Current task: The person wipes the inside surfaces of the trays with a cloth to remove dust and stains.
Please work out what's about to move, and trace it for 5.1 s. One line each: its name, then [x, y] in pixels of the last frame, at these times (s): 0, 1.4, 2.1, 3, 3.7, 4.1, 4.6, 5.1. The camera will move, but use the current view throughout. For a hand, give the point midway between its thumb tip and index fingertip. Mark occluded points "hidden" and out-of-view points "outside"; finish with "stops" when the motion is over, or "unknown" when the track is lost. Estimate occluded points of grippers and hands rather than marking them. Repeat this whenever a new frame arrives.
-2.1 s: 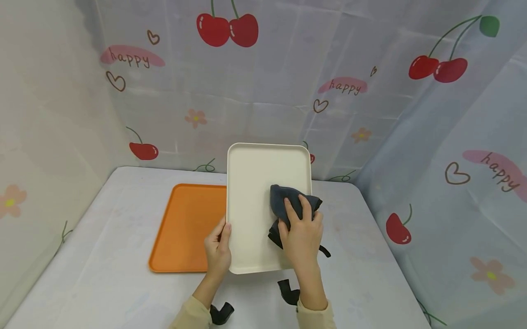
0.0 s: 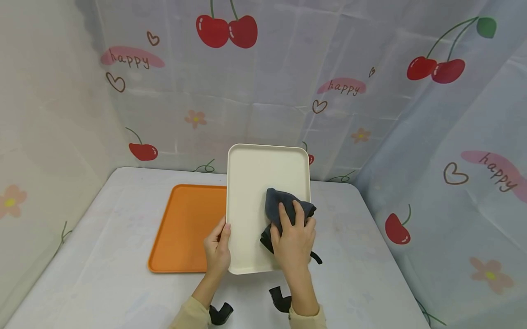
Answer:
dark gray cloth: [285, 216] [256, 223] [250, 224] [253, 224] [269, 223] [282, 221] [294, 221] [294, 222]
right hand: [279, 212] [250, 222] [243, 225] [247, 224] [263, 221] [277, 219] [289, 217] [289, 217]

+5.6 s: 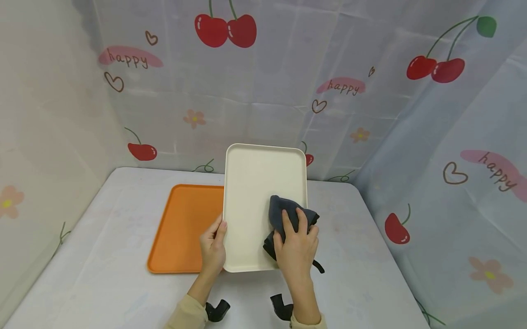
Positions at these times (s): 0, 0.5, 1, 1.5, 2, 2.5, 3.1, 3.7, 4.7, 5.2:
dark gray cloth: [289, 223] [279, 226] [270, 228] [258, 231] [248, 233] [246, 233] [253, 232] [270, 230] [294, 227] [293, 227]
right hand: [283, 219] [273, 222] [264, 226] [251, 230] [240, 236] [239, 236] [247, 233] [264, 227] [288, 224] [286, 223]

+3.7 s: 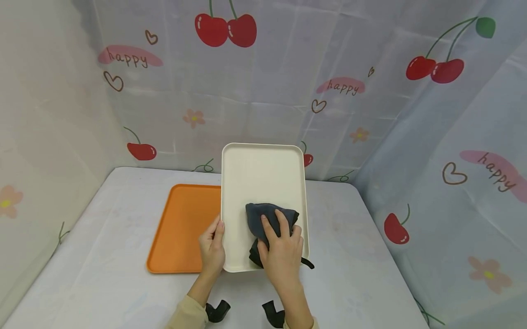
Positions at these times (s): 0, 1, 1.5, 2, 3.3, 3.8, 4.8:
dark gray cloth: [270, 229] [294, 227] [293, 227] [285, 229] [248, 240] [245, 241] [262, 238]
right hand: [264, 227] [288, 224] [286, 223] [279, 225] [239, 242] [235, 245] [258, 237]

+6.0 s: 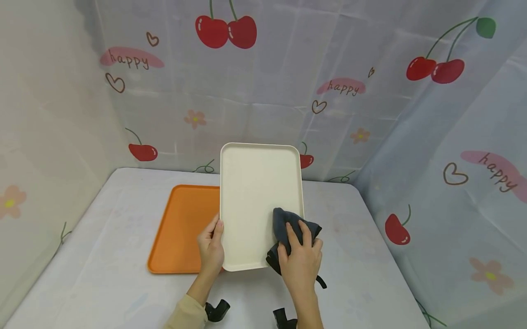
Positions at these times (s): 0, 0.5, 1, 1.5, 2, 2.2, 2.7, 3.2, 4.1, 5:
dark gray cloth: [292, 236] [288, 237] [274, 241] [259, 246] [244, 252] [243, 252] [245, 251] [257, 248] [293, 245] [293, 247]
right hand: [287, 232] [281, 234] [267, 238] [252, 244] [234, 255] [234, 255] [239, 253] [253, 248] [287, 242] [287, 244]

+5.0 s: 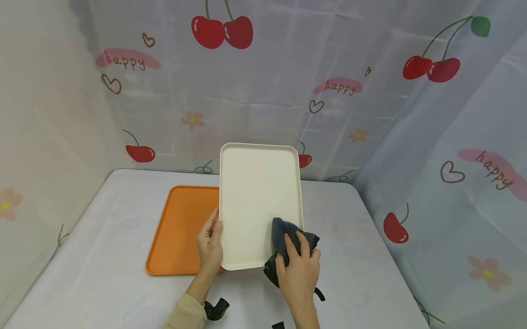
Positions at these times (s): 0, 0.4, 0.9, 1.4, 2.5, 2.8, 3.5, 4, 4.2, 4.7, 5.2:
dark gray cloth: [291, 247] [284, 250] [271, 253] [255, 258] [243, 263] [245, 262] [271, 257] [290, 256] [294, 256] stops
right hand: [285, 244] [278, 247] [265, 251] [249, 257] [236, 267] [241, 266] [267, 258] [286, 254] [290, 254] stops

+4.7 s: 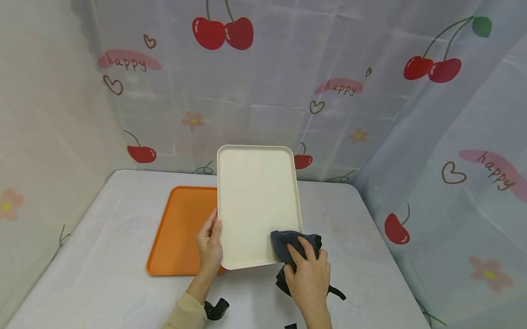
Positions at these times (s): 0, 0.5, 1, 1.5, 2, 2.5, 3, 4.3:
white rectangular tray: [259, 205] [260, 207] [265, 213] [269, 223] [269, 227] stops
left hand: [220, 212] [222, 213] [229, 216] [238, 223] [240, 224] [242, 227] [244, 233] [181, 220]

